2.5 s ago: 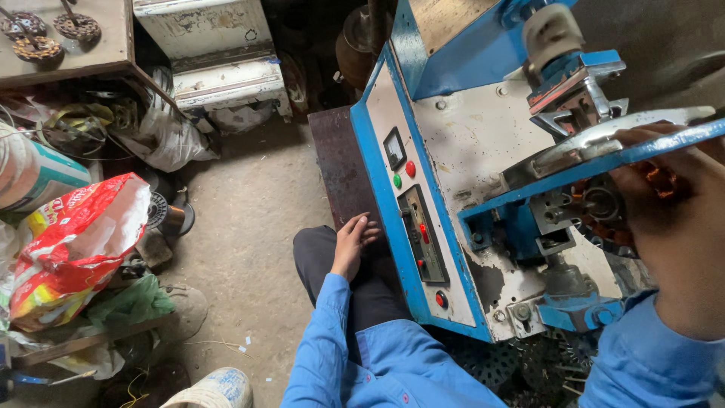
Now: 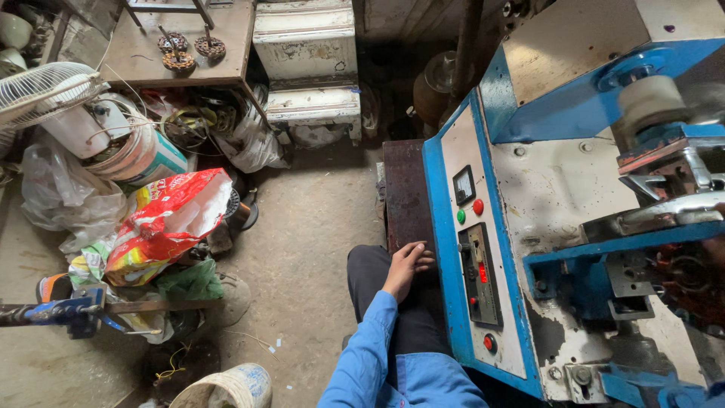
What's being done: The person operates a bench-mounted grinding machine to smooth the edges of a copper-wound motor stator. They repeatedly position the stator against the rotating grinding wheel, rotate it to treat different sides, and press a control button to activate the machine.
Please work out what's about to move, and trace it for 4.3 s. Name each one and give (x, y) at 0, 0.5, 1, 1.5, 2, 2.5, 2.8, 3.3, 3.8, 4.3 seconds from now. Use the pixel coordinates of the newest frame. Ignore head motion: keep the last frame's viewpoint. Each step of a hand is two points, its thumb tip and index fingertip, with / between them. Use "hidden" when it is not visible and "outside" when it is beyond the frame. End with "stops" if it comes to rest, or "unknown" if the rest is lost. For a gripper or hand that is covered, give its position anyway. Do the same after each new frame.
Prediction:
copper-wound motor stator: hidden hidden hidden (723, 273) (716, 272) (706, 270) (693, 278) (689, 281) (688, 285) (684, 285)
left hand: (423, 243)/(428, 239) (422, 243)/(428, 240) (419, 244)/(426, 241) (432, 250)/(438, 249) (428, 251)/(434, 249) (593, 312)/(619, 333) (634, 238)/(668, 239) (633, 243)/(655, 239) stops

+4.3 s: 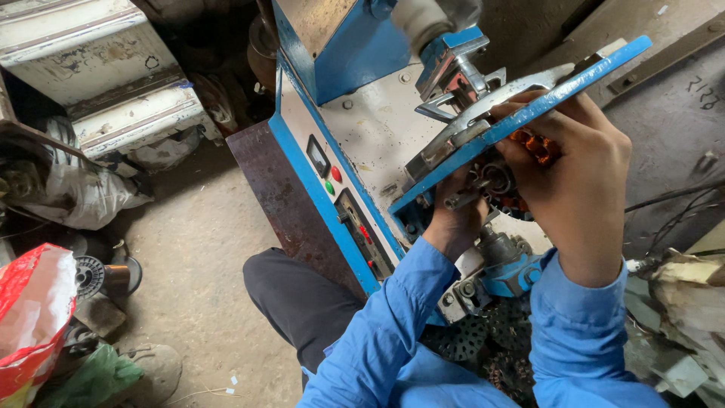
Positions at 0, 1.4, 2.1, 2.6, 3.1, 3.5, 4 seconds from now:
copper-wound motor stator: (511, 173) (520, 175) (517, 177) (516, 171) (520, 159) stops
left hand: (466, 152)/(482, 137) (471, 161)/(480, 148) (444, 238)/(468, 217) (354, 75)/(374, 50) (406, 35)/(437, 28) (344, 57)/(379, 79) (519, 183)/(509, 158)
right hand: (505, 138)/(503, 105) (509, 148)/(507, 115) (519, 158)/(517, 127) (508, 144)/(514, 112) (510, 134)/(513, 98) (509, 136)/(512, 99) (513, 132)/(518, 102)

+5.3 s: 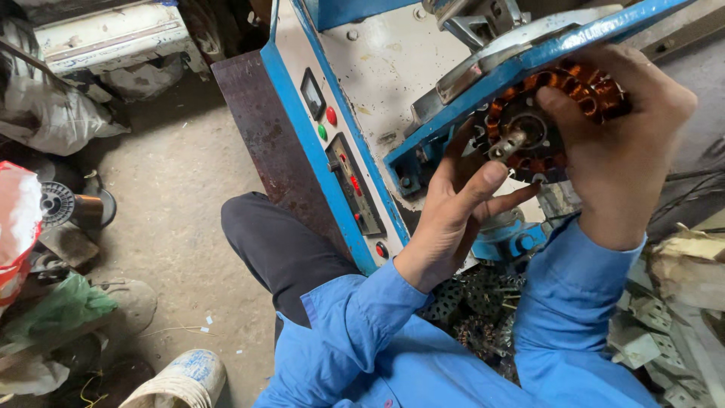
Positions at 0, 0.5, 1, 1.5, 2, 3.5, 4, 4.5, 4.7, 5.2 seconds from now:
left hand: (495, 167)/(475, 117) (502, 156)/(483, 123) (502, 155)/(484, 115) (495, 153)/(486, 117) (504, 153)/(490, 121) (332, 124)/(328, 121) (289, 168)/(293, 168) (291, 169)/(295, 169) (291, 169)/(295, 169) (283, 165)/(288, 163)
right hand: (553, 100)/(571, 72) (551, 96)/(566, 58) (556, 99)/(568, 63) (548, 97)/(567, 59) (556, 100)/(583, 55) (560, 101)/(559, 67) (543, 90)/(545, 51) (530, 86)/(544, 43) (537, 89)/(548, 49) (537, 85)/(555, 58)

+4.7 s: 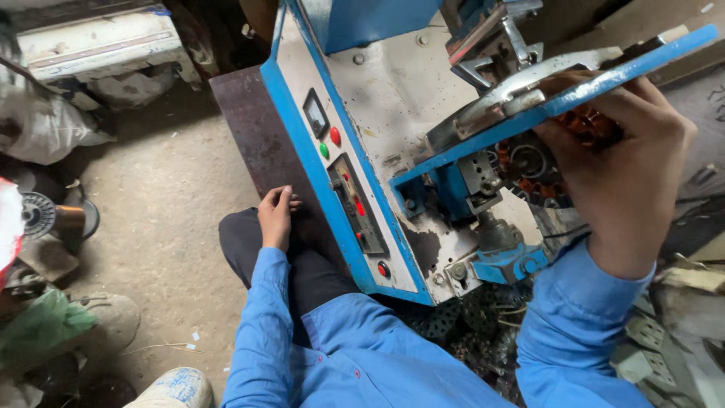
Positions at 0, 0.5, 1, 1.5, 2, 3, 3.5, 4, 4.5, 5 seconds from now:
left hand: (289, 187)/(292, 186) (281, 183)/(286, 181) (283, 182)/(287, 181) (282, 182)/(287, 181) (281, 182)/(287, 180) (281, 182)/(286, 180) (281, 181)/(287, 180) (282, 185)/(288, 181) (460, 224)/(466, 232) (490, 128)/(503, 117)
right hand: (547, 129)/(560, 94) (542, 120)/(559, 96) (541, 117)/(562, 99) (537, 115)/(560, 95) (537, 118)/(560, 99) (535, 114)/(564, 95) (537, 113)/(564, 91) (549, 120)/(570, 79) (549, 116)/(567, 81) (546, 112)/(569, 76)

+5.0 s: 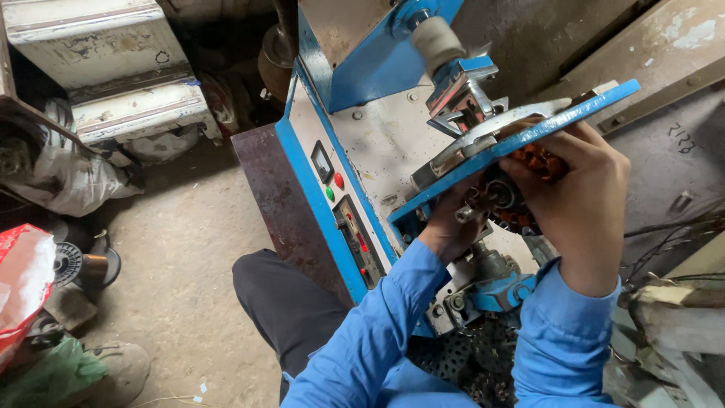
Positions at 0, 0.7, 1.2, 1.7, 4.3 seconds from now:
left hand: (474, 173)/(485, 163) (469, 176)/(478, 165) (470, 175)/(480, 163) (470, 174)/(481, 163) (625, 247)/(631, 252)

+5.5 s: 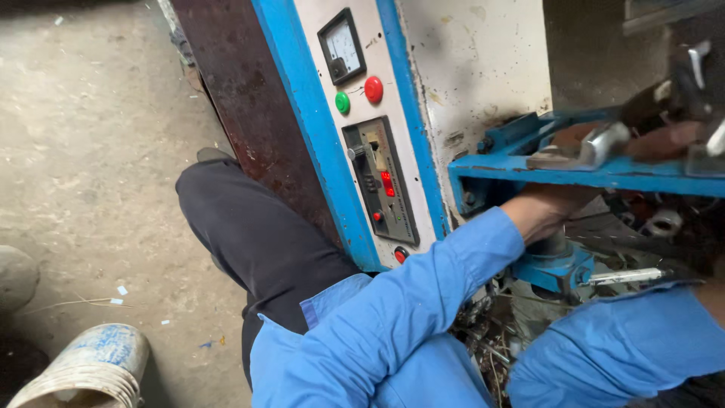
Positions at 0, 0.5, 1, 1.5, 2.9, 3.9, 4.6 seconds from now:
copper-wound motor stator: (663, 204) (637, 173) outside outside outside outside hidden
left hand: (606, 168)/(601, 178) (541, 125)/(551, 110) (546, 215)/(549, 217) (563, 221)/(597, 192) outside/(672, 173) outside/(677, 202) (345, 135)/(330, 112)

